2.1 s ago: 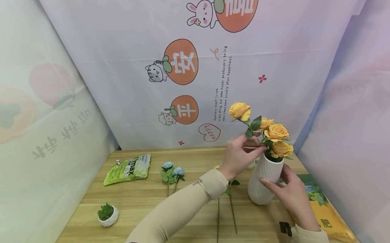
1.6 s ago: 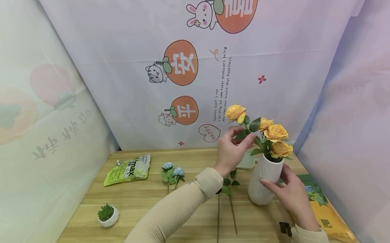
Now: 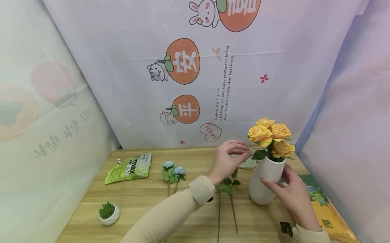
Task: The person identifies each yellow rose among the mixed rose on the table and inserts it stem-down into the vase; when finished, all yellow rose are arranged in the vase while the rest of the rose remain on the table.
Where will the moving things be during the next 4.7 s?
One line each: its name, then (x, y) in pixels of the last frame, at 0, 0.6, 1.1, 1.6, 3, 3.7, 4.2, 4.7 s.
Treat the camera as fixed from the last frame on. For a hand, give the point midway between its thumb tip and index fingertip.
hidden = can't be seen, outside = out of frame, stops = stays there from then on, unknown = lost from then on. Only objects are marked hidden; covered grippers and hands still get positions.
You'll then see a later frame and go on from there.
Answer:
yellow rose: (219, 190) (219, 190) (219, 190) (218, 180) (217, 181) (218, 171) (208, 132) (218, 103)
left hand: (254, 153) (230, 169) (226, 185) (226, 190) (223, 193) (224, 180) (224, 144) (241, 119)

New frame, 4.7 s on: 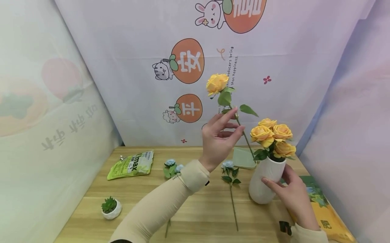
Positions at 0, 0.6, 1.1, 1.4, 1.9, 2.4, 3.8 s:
yellow rose: (227, 101) (246, 99) (257, 109) (253, 103) (263, 116) (264, 123) (264, 140)
left hand: (244, 119) (264, 118) (271, 129) (269, 123) (275, 135) (275, 141) (267, 150)

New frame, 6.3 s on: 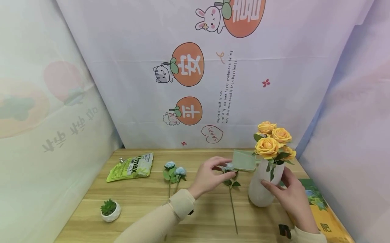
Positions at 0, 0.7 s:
left hand: (237, 167) (201, 172)

